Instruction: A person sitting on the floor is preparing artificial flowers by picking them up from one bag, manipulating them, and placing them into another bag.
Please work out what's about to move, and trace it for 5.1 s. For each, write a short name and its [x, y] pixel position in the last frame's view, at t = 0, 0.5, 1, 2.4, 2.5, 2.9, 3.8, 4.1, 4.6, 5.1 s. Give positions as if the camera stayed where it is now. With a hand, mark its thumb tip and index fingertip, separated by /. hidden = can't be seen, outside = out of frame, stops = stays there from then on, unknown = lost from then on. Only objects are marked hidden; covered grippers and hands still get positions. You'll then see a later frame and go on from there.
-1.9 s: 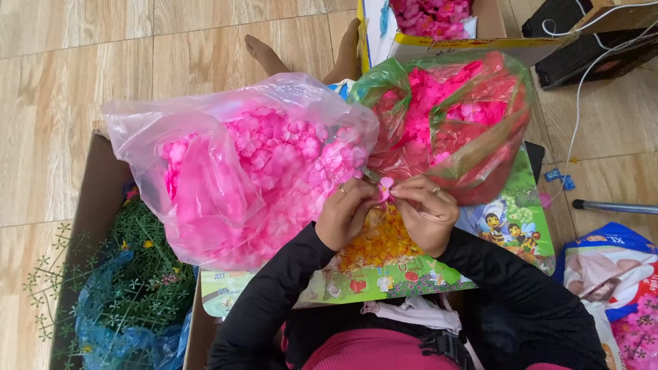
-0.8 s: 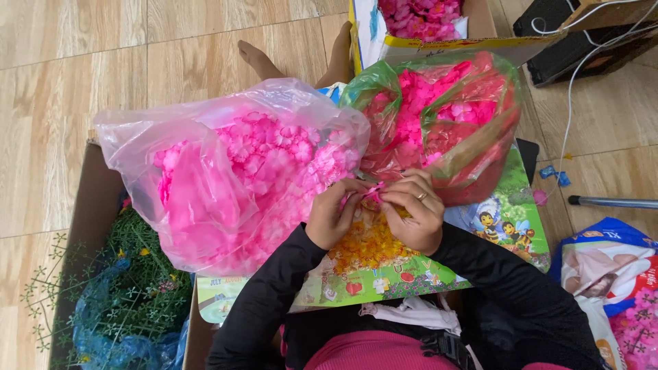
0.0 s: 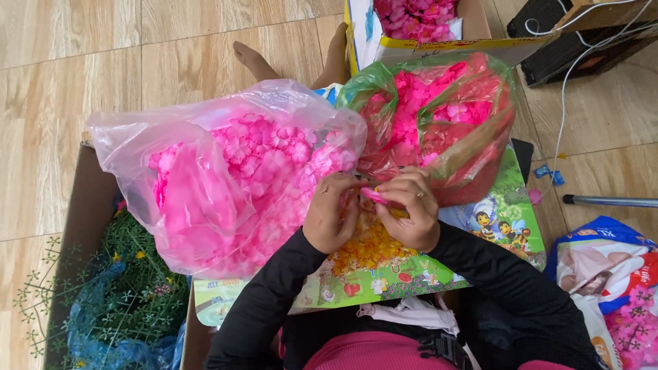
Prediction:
pink artificial flower: [373, 195] [369, 198] [455, 50] hidden hidden hidden hidden hidden hidden hidden
left hand: [353, 194]/[364, 181] [348, 192]/[358, 175] [340, 183]/[338, 187] [407, 142]/[408, 143] [404, 140]/[405, 141] [392, 135]/[394, 137] [400, 140]/[401, 136] [403, 141]/[405, 141] [400, 134]/[405, 124] [383, 139]/[388, 130]
right hand: [373, 197]/[377, 196] [372, 197]/[370, 198] [453, 37]/[452, 64] [374, 225]/[367, 222] [384, 221]/[366, 220] [383, 208]/[366, 207] [371, 210]/[367, 204] [369, 210]/[365, 207] [409, 169]/[400, 162] [486, 156]/[498, 134]

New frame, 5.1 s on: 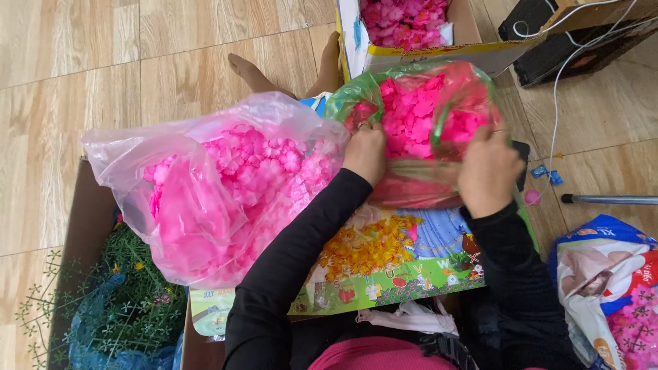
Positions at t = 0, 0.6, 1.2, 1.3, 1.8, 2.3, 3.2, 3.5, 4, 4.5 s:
pink artificial flower: hidden hidden hidden [391, 172] [376, 181] [372, 189] [368, 194] [370, 195] [372, 192] [367, 190]
left hand: [372, 145]/[377, 136] [388, 148]/[393, 142] [398, 139]/[396, 133] [400, 140]/[398, 120] [363, 174]/[367, 167] [359, 184]/[365, 182] [366, 187]/[357, 174] [366, 177]/[359, 169] [369, 179]/[375, 171] [356, 189]/[363, 180]
right hand: [474, 158]/[484, 137] [403, 162]/[390, 162] [402, 168]/[391, 164] [396, 175]/[391, 167] [374, 189]/[376, 187] [373, 195]/[374, 196] [372, 199]/[374, 198] [377, 198]/[376, 198] [376, 192]/[377, 192] [369, 198]/[371, 199]

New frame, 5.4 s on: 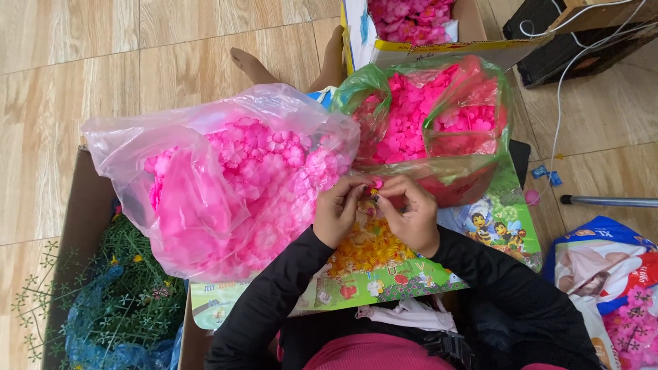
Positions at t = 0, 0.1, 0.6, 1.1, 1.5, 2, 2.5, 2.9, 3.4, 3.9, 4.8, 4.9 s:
pink artificial flower: [375, 187] [377, 189] [374, 189] [359, 205] [358, 206] [356, 210] [359, 208] [364, 211] [366, 190] [373, 191] [354, 208] [353, 208]
left hand: [361, 184]/[371, 179] [363, 187]/[372, 183] [304, 170]/[309, 159] [291, 154]/[283, 160] [290, 166]/[289, 156] [297, 148]/[294, 151] [344, 169]/[354, 170] [340, 172]/[352, 167] [360, 190]/[367, 177] [361, 193]/[371, 188] [304, 151]/[301, 152] [328, 174]/[326, 173]
right hand: [379, 195]/[380, 192] [380, 196]/[380, 191] [383, 191]/[374, 179] [368, 206]/[359, 197] [365, 204]/[357, 199] [363, 209]/[355, 202] [366, 210]/[360, 203] [369, 216]/[365, 206] [370, 198]/[366, 191] [373, 197]/[378, 188] [362, 211]/[358, 205] [358, 210]/[355, 206]

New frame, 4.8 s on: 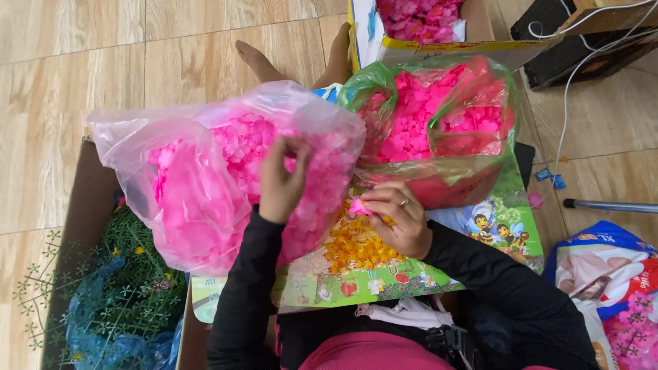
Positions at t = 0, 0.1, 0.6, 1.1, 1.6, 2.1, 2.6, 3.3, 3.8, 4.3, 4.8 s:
pink artificial flower: [359, 207] [358, 207] [369, 187] [371, 189] [369, 196] [455, 61] hidden hidden hidden hidden hidden
left hand: [309, 148]/[307, 149] [333, 172]/[331, 171] [358, 190]/[358, 187] [360, 193]/[363, 191] [370, 208]/[360, 184] [350, 189]/[347, 171] [341, 185]/[343, 167] [347, 189]/[348, 171] [399, 198]/[396, 195] [388, 146]/[390, 143] [381, 155]/[385, 154]
right hand: [366, 210]/[363, 204] [363, 209]/[359, 205] [368, 198]/[366, 194] [371, 196]/[366, 193] [373, 199]/[373, 190] [464, 54]/[469, 60] [390, 193]/[382, 192] [436, 211]/[414, 211] [423, 219]/[408, 215] [445, 225]/[432, 214] [415, 146]/[420, 136]

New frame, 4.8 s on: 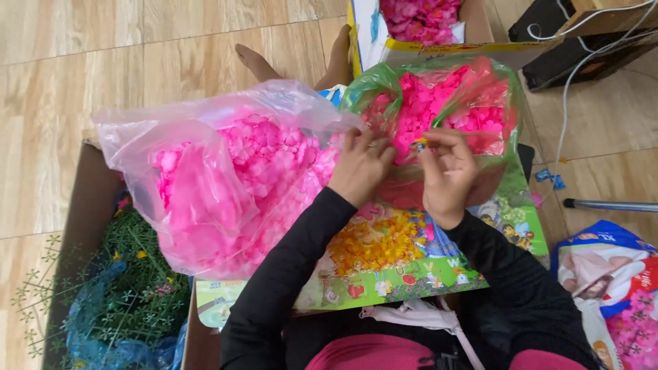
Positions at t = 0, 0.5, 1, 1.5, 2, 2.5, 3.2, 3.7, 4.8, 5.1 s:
pink artificial flower: [419, 144] [422, 149] [369, 191] [373, 192] [379, 189] [392, 170] [385, 177] [382, 179] [370, 190] [371, 188]
left hand: [386, 156]/[390, 154] [387, 153]/[387, 157] [362, 190]/[354, 182] [364, 187]/[372, 179] [367, 190]/[379, 189] [360, 209]/[373, 203] [363, 207]/[368, 204] [359, 192]/[368, 183] [365, 191]/[368, 180] [362, 192]/[369, 186]
right hand: [422, 146]/[427, 136] [425, 147]/[429, 143] [369, 198]/[370, 198] [369, 194]/[374, 194] [378, 194]/[380, 187] [394, 172]/[395, 163] [388, 182]/[389, 170] [386, 185]/[384, 173] [365, 198]/[368, 192] [364, 196]/[368, 192]

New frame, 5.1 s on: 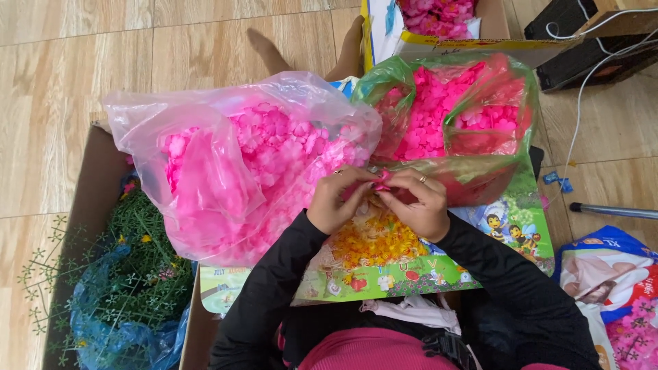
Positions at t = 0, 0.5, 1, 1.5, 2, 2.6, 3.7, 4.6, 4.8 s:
left hand: [372, 184]/[380, 178] [350, 156]/[346, 154] [317, 142]/[319, 137] [357, 168]/[357, 161] [354, 174]/[359, 155] [371, 182]/[370, 171] [375, 188]/[383, 182] [300, 149]/[297, 135] [296, 150]/[299, 133]
right hand: [375, 188]/[380, 184] [385, 181]/[387, 169] [378, 185]/[386, 181] [373, 195]/[380, 189] [382, 194]/[386, 191] [377, 194]/[379, 199] [388, 187]/[390, 188] [383, 187]/[382, 184] [370, 200]/[364, 196]

